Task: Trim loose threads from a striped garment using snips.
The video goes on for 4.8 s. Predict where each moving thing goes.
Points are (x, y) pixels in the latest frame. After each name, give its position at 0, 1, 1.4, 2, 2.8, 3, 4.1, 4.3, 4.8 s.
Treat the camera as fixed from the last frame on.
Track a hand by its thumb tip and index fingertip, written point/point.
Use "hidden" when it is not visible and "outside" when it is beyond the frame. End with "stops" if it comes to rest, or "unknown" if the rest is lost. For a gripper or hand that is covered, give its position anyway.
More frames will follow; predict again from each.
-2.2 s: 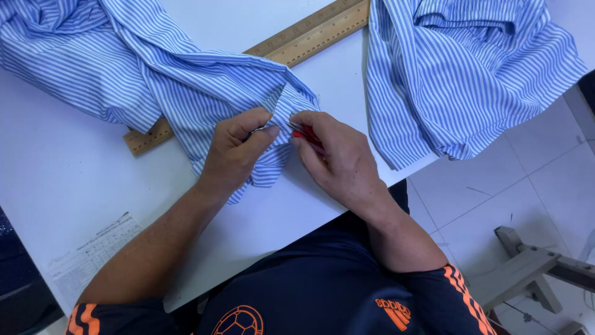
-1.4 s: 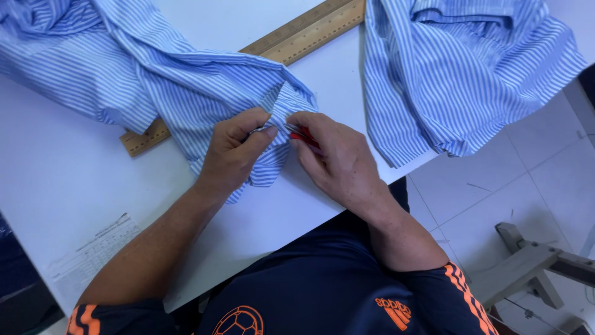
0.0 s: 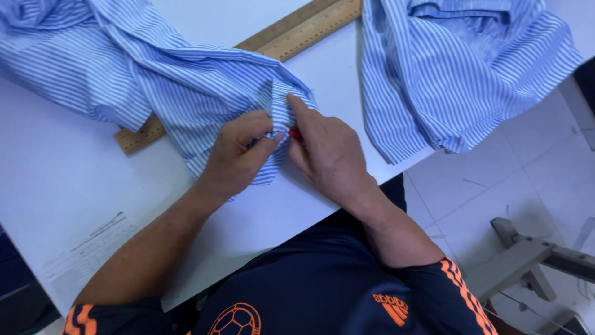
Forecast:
red thread snips: (296, 134) (315, 117) (313, 92) (309, 46) (298, 128) (296, 128) (295, 126) (296, 129) (300, 128)
blue and white striped garment: (173, 79) (167, 76) (174, 74) (163, 83) stops
left hand: (281, 133)/(277, 144) (273, 116)/(278, 125) (272, 117)/(275, 119) (265, 120)/(276, 117) (269, 120)/(271, 116) (272, 122)/(275, 115) (270, 125)/(273, 126) (273, 124)/(275, 129) (274, 124)/(274, 132)
right hand: (294, 133)/(290, 95) (291, 121)/(290, 124) outside (297, 63)/(277, 37) (285, 135)/(284, 116) (285, 136)/(284, 118) (285, 133)/(287, 116) (283, 136)/(283, 119) (284, 138)/(285, 118)

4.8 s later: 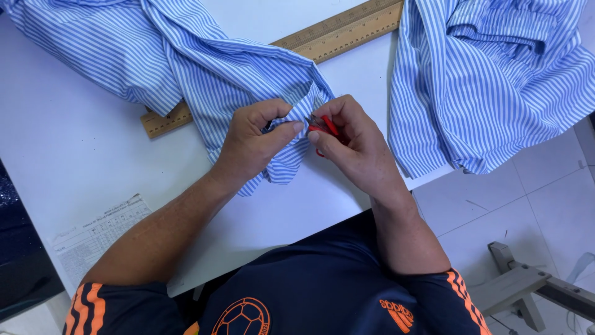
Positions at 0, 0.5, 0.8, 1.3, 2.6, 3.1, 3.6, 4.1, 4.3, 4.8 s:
red thread snips: (325, 128) (335, 120) (330, 131) (329, 132) stops
left hand: (301, 122)/(301, 130) (303, 124)/(302, 127) (302, 120)/(304, 120) (308, 125)/(306, 126) (304, 128)/(303, 135) (298, 121)/(305, 122) (305, 125)/(308, 125) (305, 127)/(304, 133) (305, 127)/(302, 137) (304, 129)/(296, 142)
right hand: (309, 137)/(311, 117) (324, 126)/(328, 103) (316, 134)/(318, 114) (317, 133)/(316, 115) (314, 137)/(315, 115) (314, 136)/(315, 117) (314, 137)/(314, 119) (314, 138)/(312, 117) (316, 136)/(317, 117) (310, 138)/(311, 119)

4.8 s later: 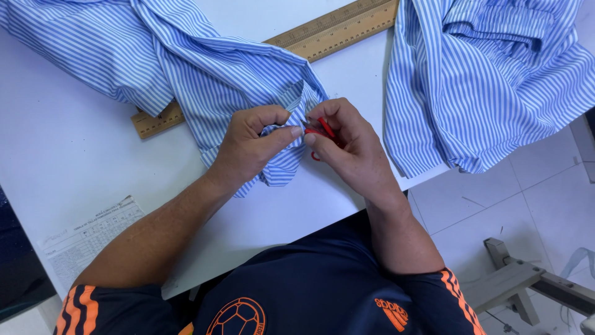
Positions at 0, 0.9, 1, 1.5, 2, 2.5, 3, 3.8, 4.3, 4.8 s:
red thread snips: (321, 130) (333, 123) (334, 123) (326, 131) (326, 133) (324, 132) (326, 133) (325, 130) stops
left hand: (301, 128)/(292, 140) (299, 125)/(297, 132) (297, 123)/(301, 128) (297, 121)/(308, 118) (302, 123)/(309, 120) (301, 124)/(306, 121) (303, 124)/(307, 119) (303, 122)/(304, 122) (302, 122)/(305, 124) (298, 123)/(301, 128)
right hand: (306, 137)/(307, 117) (321, 129)/(324, 108) (321, 129)/(321, 110) (315, 136)/(314, 117) (314, 137)/(314, 116) (312, 135)/(311, 115) (315, 135)/(312, 117) (312, 134)/(312, 115) (309, 133)/(309, 117) (308, 139)/(308, 121)

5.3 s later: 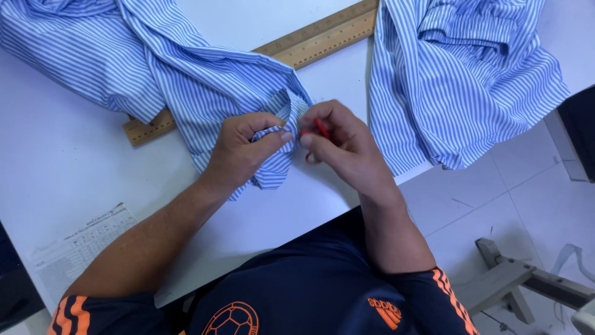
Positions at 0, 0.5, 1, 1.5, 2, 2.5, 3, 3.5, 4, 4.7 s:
red thread snips: (316, 131) (319, 113) (322, 115) (313, 139) stops
blue and white striped garment: (179, 75) (194, 76) (189, 77) stops
left hand: (290, 133)/(292, 136) (289, 137)/(289, 131) (292, 138)/(294, 132) (286, 132)/(291, 125) (287, 131)/(293, 122) (284, 131)/(289, 122) (286, 132)/(288, 118) (286, 131)/(285, 116) (291, 132)/(291, 121) (290, 130)/(293, 122)
right hand: (304, 140)/(303, 121) (298, 129)/(304, 108) (304, 124)/(310, 106) (302, 141)/(301, 125) stops

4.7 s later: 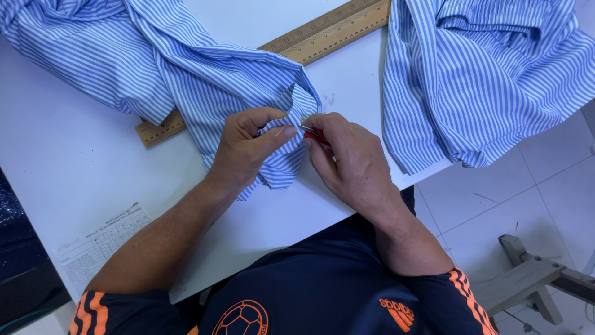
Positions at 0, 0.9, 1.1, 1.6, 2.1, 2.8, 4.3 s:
red thread snips: (317, 136) (321, 138) (320, 137) (316, 135) (315, 140) (314, 148) (325, 113)
left hand: (298, 127)/(301, 118) (301, 131)/(298, 137) (300, 134)/(300, 138) (296, 135)/(302, 136) (297, 133)/(306, 134) (292, 125)/(292, 128) (296, 130)/(298, 130)
right hand: (309, 137)/(305, 123) (308, 145)/(304, 125) (313, 141)/(304, 109) (317, 138)/(305, 111) (297, 143)/(288, 139) (293, 143)/(285, 129) (304, 126)/(284, 98)

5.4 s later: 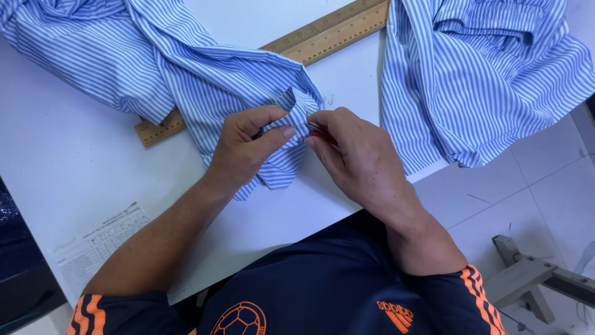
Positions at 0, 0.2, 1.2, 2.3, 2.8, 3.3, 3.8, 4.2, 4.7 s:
red thread snips: (323, 136) (322, 135) (319, 140) (319, 137) (320, 138) (315, 142) (334, 140) (347, 131) (334, 149)
left hand: (297, 129)/(301, 129) (298, 129)/(301, 127) (297, 129)/(306, 130) (298, 131)/(303, 132) (300, 130)/(302, 143) (294, 137)/(294, 151) (296, 130)/(301, 135) (291, 121)/(302, 121) (284, 130)/(292, 112)
right hand: (313, 138)/(310, 119) (314, 137)/(310, 117) (311, 142)/(307, 124) (310, 138)/(305, 123) (303, 137)/(301, 117) (303, 145)/(299, 110) (316, 140)/(325, 126) (323, 132)/(332, 115) (310, 142)/(316, 134)

